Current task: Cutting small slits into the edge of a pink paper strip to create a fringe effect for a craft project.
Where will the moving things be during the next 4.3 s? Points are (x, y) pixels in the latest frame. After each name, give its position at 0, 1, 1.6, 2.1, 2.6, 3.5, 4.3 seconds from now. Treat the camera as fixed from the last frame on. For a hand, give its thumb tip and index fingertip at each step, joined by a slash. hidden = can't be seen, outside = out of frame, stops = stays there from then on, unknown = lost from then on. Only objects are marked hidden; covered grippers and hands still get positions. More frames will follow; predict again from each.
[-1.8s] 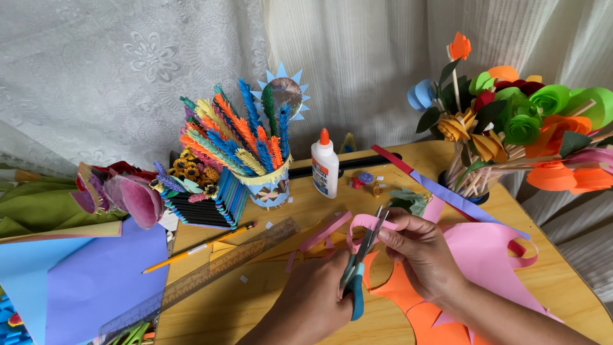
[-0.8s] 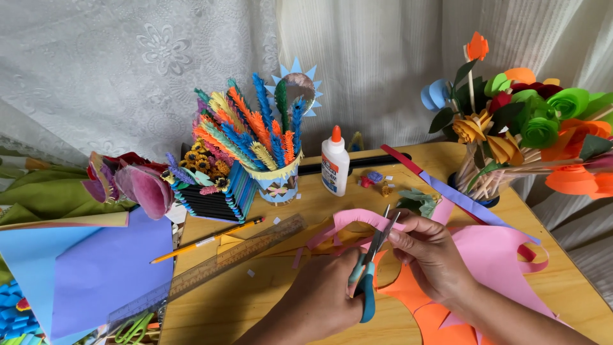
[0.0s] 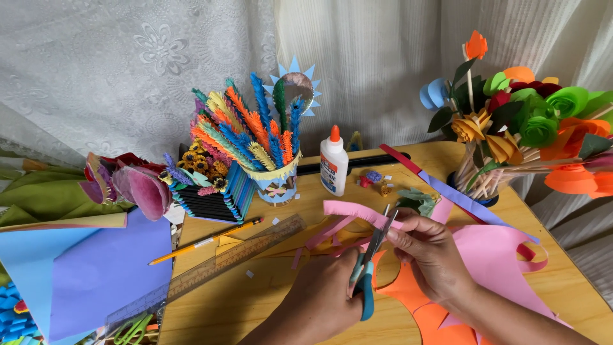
teal-handled scissors: (370, 255) (370, 256) (371, 257) (362, 264) stops
fringed pink paper strip: (362, 212) (360, 209) (361, 210) (364, 219) (375, 231) (375, 240) (378, 238)
left hand: (356, 290)/(359, 273) (361, 295)/(364, 282) (358, 293)/(358, 290) (335, 293)/(339, 282) (334, 295)/(341, 274) (330, 295)/(333, 288) (331, 296)/(340, 278)
right hand: (391, 234)/(394, 230) (390, 236)/(394, 232) (392, 235)/(395, 235) (393, 248)/(379, 202) (394, 248)/(378, 236) stops

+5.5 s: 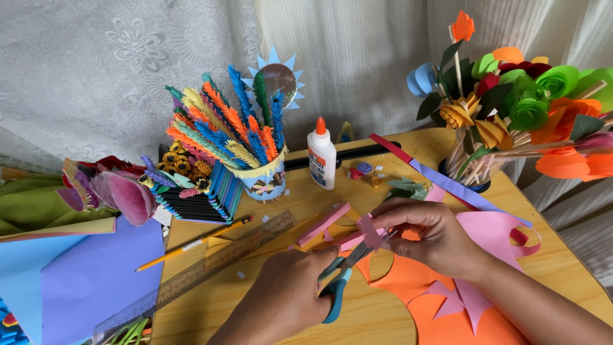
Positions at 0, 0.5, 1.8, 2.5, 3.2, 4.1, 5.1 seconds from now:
left hand: (324, 290)/(336, 267) (324, 291)/(339, 267) (323, 291)/(339, 260) (326, 296)/(340, 256) (329, 297)/(337, 241) (327, 295)/(338, 254) (323, 296)/(331, 239)

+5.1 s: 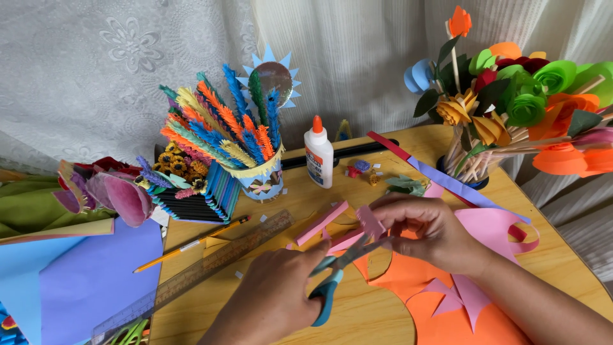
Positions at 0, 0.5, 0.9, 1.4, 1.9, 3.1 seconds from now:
teal-handled scissors: (343, 262) (304, 224) (303, 217) (306, 211) (312, 214) (322, 218)
fringed pink paper strip: (370, 222) (377, 197) (364, 277) stops
folded pink paper strip: (349, 240) (349, 240) (349, 240) (350, 238) (359, 244) (443, 238)
left hand: (320, 296)/(328, 238) (290, 255)/(296, 249) (294, 250)/(297, 238) (315, 240)/(300, 234) (323, 238)/(319, 217) (344, 239)/(338, 217)
right hand: (380, 239)/(369, 234) (395, 206)/(376, 197) (383, 240)/(375, 238) (369, 239)/(376, 243) (374, 253)/(362, 242) (377, 227)/(380, 216)

